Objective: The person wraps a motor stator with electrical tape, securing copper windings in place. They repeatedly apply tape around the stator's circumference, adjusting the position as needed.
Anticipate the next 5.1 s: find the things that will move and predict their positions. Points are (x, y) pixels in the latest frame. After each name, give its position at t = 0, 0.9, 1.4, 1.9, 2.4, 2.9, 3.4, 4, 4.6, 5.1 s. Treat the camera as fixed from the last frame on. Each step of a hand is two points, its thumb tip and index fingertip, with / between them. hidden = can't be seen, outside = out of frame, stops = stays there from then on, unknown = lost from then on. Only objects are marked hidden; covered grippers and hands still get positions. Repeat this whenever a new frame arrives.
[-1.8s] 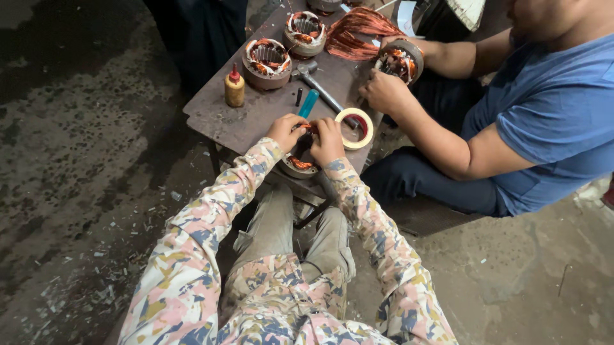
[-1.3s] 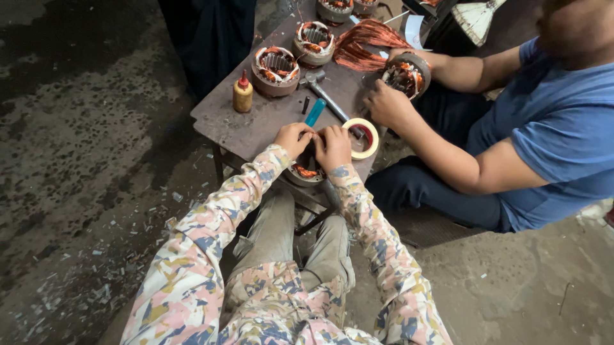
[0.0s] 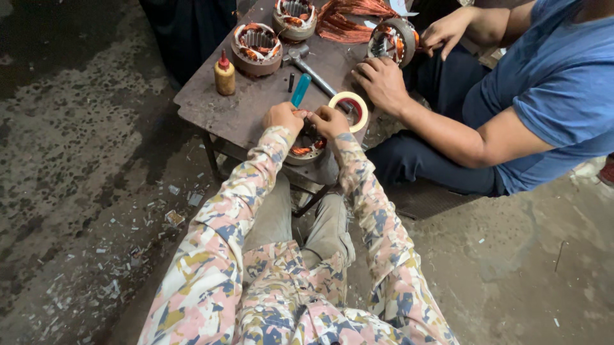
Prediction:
left hand: (305, 110)/(297, 113) (304, 116)/(310, 113) (282, 128)/(272, 130) (303, 111)/(300, 110) (306, 117)/(303, 119) (297, 124)/(298, 116) (300, 123)/(304, 121) (305, 117)/(307, 114) (309, 115)/(306, 113) (309, 110)/(305, 109)
right hand: (305, 111)/(313, 116) (315, 125)/(316, 120) (309, 130)/(314, 134) (310, 148)/(324, 147) (318, 158)/(320, 166) (310, 128)/(314, 115) (312, 126)/(314, 121) (315, 125)/(319, 121) (312, 120)/(317, 118) (303, 103)/(309, 115)

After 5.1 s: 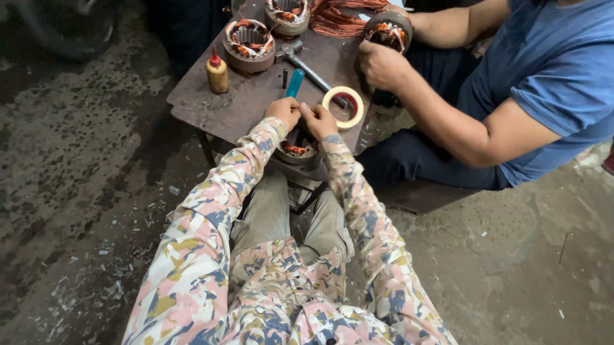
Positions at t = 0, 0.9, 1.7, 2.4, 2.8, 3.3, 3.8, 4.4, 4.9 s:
left hand: (304, 104)/(301, 104) (306, 110)/(308, 108) (306, 118)/(307, 113) (298, 112)/(301, 109) stops
right hand: (298, 98)/(305, 110) (314, 117)/(320, 113) (313, 124)/(318, 115) (311, 123)/(318, 117) (306, 113)/(309, 110) stops

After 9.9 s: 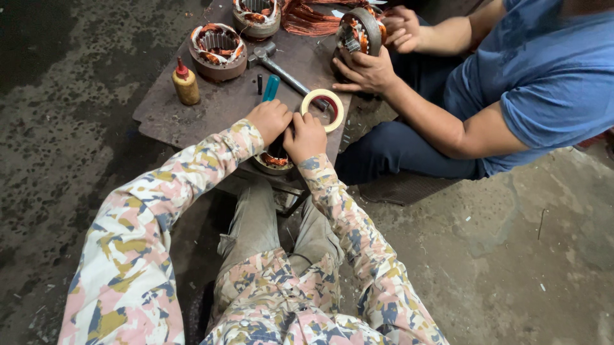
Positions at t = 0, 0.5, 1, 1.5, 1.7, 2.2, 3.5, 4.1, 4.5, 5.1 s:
left hand: (282, 125)/(284, 121) (282, 124)/(284, 121) (285, 125)/(286, 119) (288, 123)/(287, 120) (281, 123)/(282, 113) (280, 125)/(283, 108) (274, 123)/(278, 119) (278, 124)/(279, 120) (281, 128)/(282, 123) (282, 103)/(288, 91)
right hand: (289, 128)/(293, 120) (296, 129)/(298, 127) (297, 129)/(299, 127) (297, 132)/(297, 122) (310, 152)/(315, 136) (314, 222)/(317, 220) (308, 218)/(313, 220) stops

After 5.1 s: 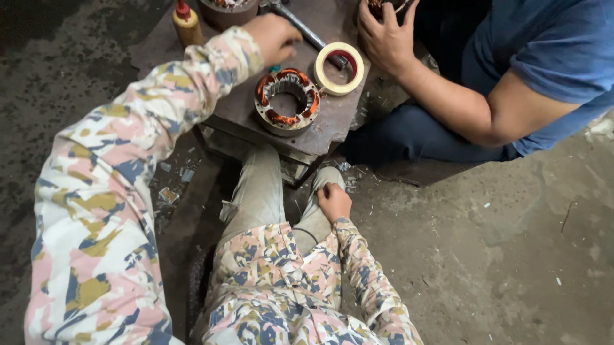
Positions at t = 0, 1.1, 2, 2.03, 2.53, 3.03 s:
motor stator with copper windings: (287, 101) (290, 104) (290, 102) (290, 103) (269, 97) (269, 97)
roll of cream masking tape: (339, 68) (339, 68) (349, 64) (355, 65) (369, 131) (366, 152)
left hand: (294, 55)/(302, 42) (308, 83)/(306, 76) (306, 68)/(297, 71) (305, 69)/(297, 71) (353, 130)/(366, 92) (318, 139)/(320, 131)
right hand: (318, 187)/(323, 189) (319, 186)/(324, 189) (349, 91)/(350, 78) (351, 91)/(355, 78) (356, 150)/(363, 145) (347, 190)/(363, 181)

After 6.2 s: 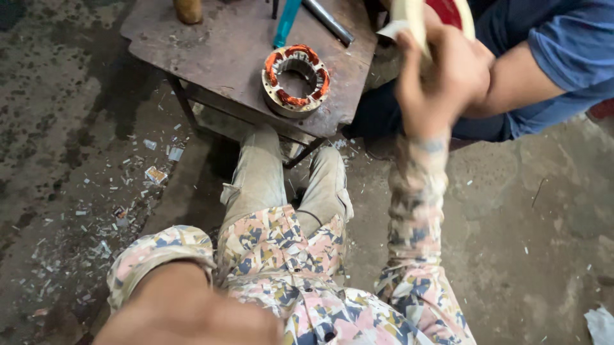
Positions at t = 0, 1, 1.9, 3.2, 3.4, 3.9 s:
roll of cream masking tape: (434, 19) (337, 18) stops
left hand: outside/(300, 343) (303, 51)/(300, 39) (301, 55)/(292, 51) (307, 53)/(290, 43) (307, 57)/(301, 38) (301, 52)/(301, 47)
right hand: (405, 39)/(419, 43) (320, 56)/(325, 48) (317, 61)/(328, 59) (316, 57)/(328, 61) (316, 59)/(327, 50) (317, 62)/(313, 51)

